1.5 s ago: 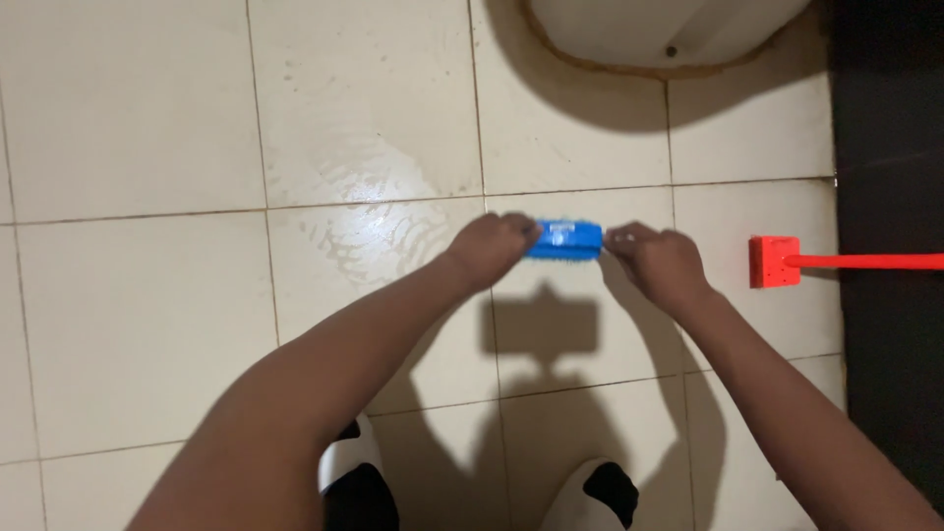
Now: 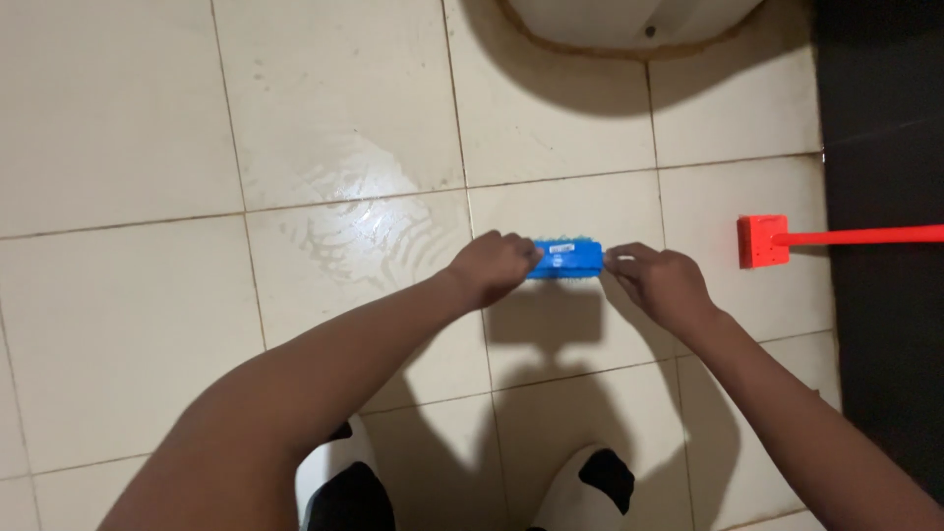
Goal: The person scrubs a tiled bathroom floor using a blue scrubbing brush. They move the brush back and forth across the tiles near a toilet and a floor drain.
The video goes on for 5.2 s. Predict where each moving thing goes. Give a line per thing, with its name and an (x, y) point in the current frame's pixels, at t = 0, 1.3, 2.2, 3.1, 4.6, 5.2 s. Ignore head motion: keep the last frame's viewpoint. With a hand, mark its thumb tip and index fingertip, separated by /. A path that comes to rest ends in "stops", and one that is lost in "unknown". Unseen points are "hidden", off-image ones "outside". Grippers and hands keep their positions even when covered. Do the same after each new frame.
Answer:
blue scrubbing brush: (558, 258) (598, 265) (397, 239) (391, 253) (385, 237) (389, 235)
left hand: (522, 266)/(529, 256) (560, 268)/(566, 262) (361, 264)/(366, 250) (366, 282)/(367, 265) (364, 269)/(376, 230) (366, 266)/(379, 229)
right hand: (615, 274)/(609, 264) (655, 288)/(648, 276) (441, 225)/(432, 217) (435, 241)/(419, 227) (460, 237)/(413, 225) (458, 235)/(418, 220)

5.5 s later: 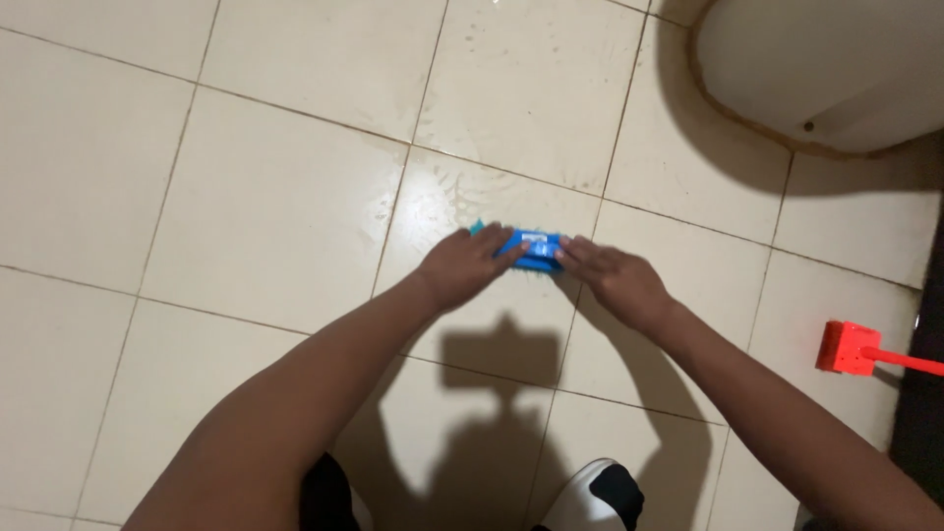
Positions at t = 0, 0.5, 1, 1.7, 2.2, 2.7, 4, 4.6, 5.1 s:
blue scrubbing brush: (527, 249) (524, 254) (525, 259) (529, 238) (525, 253) (527, 253) (534, 270) (544, 285) (539, 258)
left hand: (494, 264)/(524, 240) (489, 270)/(523, 247) (490, 277)/(522, 251) (494, 259)/(523, 231) (495, 272)/(526, 245) (495, 275)/(526, 249) (496, 286)/(538, 268) (504, 298)/(548, 281) (505, 277)/(538, 255)
right hand: (592, 273)/(558, 252) (593, 275)/(555, 257) (597, 282)/(557, 261) (595, 263)/(559, 236) (578, 266)/(555, 250) (593, 270)/(558, 250) (591, 288)/(564, 272) (598, 303)/(576, 286) (591, 273)/(568, 257)

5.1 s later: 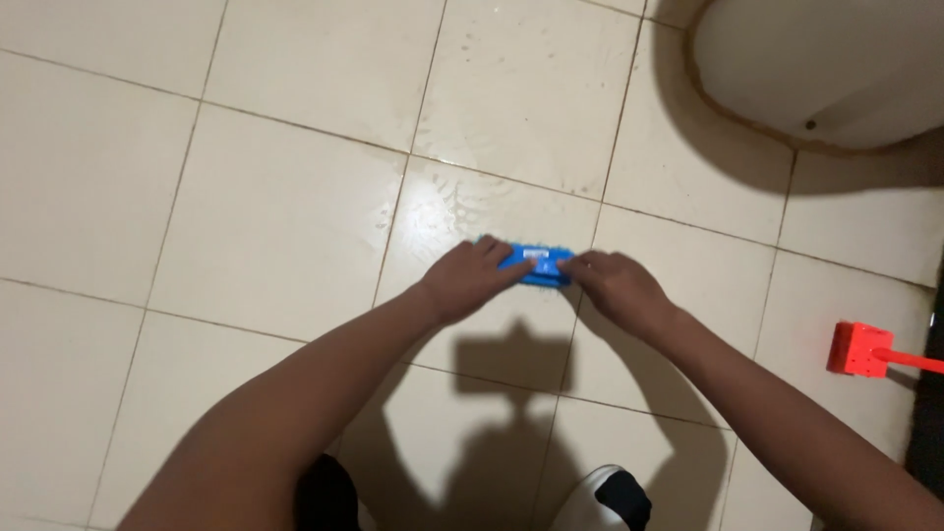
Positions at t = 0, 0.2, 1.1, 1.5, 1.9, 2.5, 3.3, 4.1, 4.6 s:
blue scrubbing brush: (531, 264) (526, 254) (504, 213) (504, 233) (492, 252) (503, 227) (413, 198) (557, 254) (566, 274)
left hand: (497, 283)/(530, 261) (489, 271)/(526, 249) (476, 234)/(503, 204) (474, 253)/(505, 226) (461, 272)/(490, 246) (472, 246)/(502, 221) (388, 220)/(391, 182) (514, 264)/(546, 241) (535, 278)/(565, 259)
right hand: (584, 277)/(561, 262) (579, 270)/(552, 254) (560, 220)/(533, 205) (565, 245)/(529, 227) (550, 263)/(519, 245) (564, 238)/(533, 219) (460, 209)/(434, 188) (605, 265)/(594, 250) (623, 310)/(605, 282)

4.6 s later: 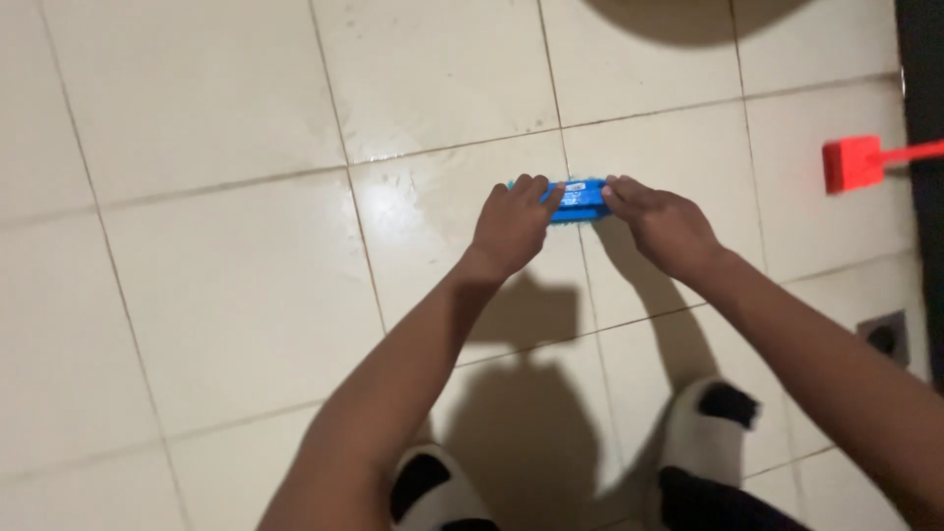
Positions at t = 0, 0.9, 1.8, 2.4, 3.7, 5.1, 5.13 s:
blue scrubbing brush: (566, 201) (563, 208) (554, 262) (555, 286) (527, 328) (523, 269) (522, 261)
left hand: (537, 219)/(559, 186) (535, 227)/(548, 192) (519, 283)/(532, 246) (522, 318)/(535, 282) (504, 346)/(526, 311) (498, 283)/(507, 245) (498, 278)/(506, 240)
right hand: (637, 212)/(608, 192) (599, 213)/(582, 188) (607, 271)/(573, 239) (608, 296)/(564, 259) (584, 326)/(535, 302) (573, 272)/(534, 249) (572, 268)/(533, 244)

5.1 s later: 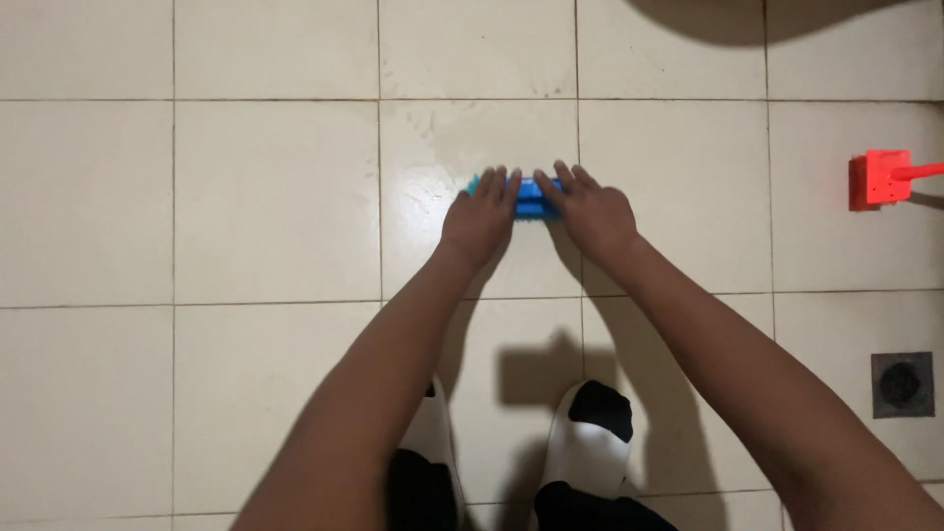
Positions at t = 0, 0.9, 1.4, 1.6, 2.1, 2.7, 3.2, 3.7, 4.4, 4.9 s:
blue scrubbing brush: (525, 198) (519, 222) (510, 192) (507, 235) (512, 205) (511, 183) (508, 208) (507, 192) stops
left hand: (501, 214)/(514, 177) (497, 236)/(508, 196) (492, 209)/(499, 167) (486, 250)/(497, 208) (492, 222)/(499, 179) (489, 189)/(488, 154) (492, 228)/(490, 183) (490, 205)/(497, 165) stops
right hand: (572, 211)/(537, 179) (564, 235)/(534, 202) (549, 201)/(521, 170) (555, 247)/(525, 215) (550, 217)/(525, 186) (540, 175)/(513, 156) (543, 216)/(527, 187) (560, 201)/(518, 170) (554, 207)/(522, 179) (560, 207)/(520, 180)

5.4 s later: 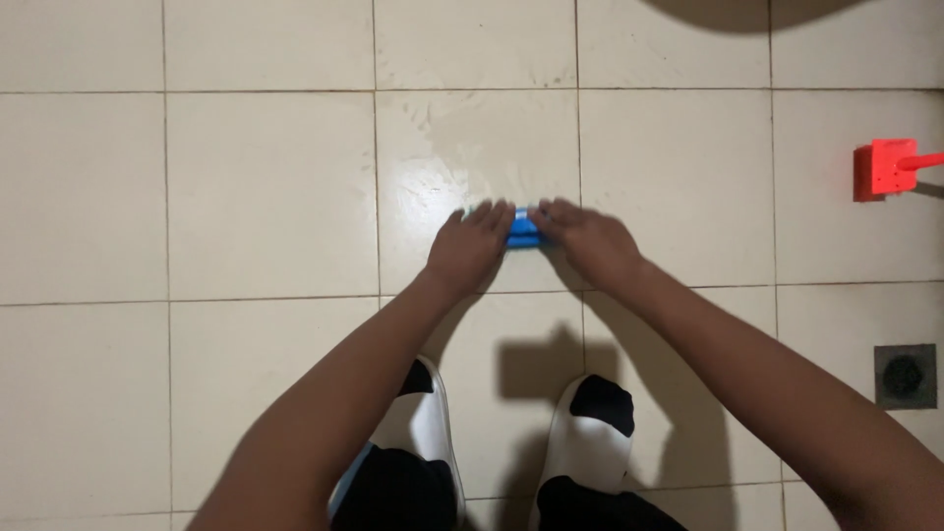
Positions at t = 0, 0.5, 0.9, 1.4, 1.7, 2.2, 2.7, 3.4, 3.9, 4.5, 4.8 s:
blue scrubbing brush: (518, 227) (518, 246) (527, 200) (536, 195) (532, 239) (527, 216) (515, 194) (508, 194) (540, 225) (568, 236) (581, 194)
left hand: (499, 245)/(509, 205) (499, 264)/(507, 225) (503, 208)/(511, 174) (514, 206)/(523, 166) (508, 255)/(519, 218) (506, 233)/(515, 194) (491, 204)/(500, 167) (485, 204)/(489, 167) (513, 244)/(525, 202) (544, 264)/(552, 218) (553, 211)/(563, 169)
right hand: (566, 237)/(530, 212) (568, 255)/(528, 229) (574, 205)/(537, 178) (581, 203)/(547, 177) (584, 248)/(547, 223) (580, 226)/(544, 199) (562, 203)/(526, 178) (559, 200)/(520, 171) (598, 228)/(555, 207) (623, 241)/(581, 217) (641, 204)/(599, 173)

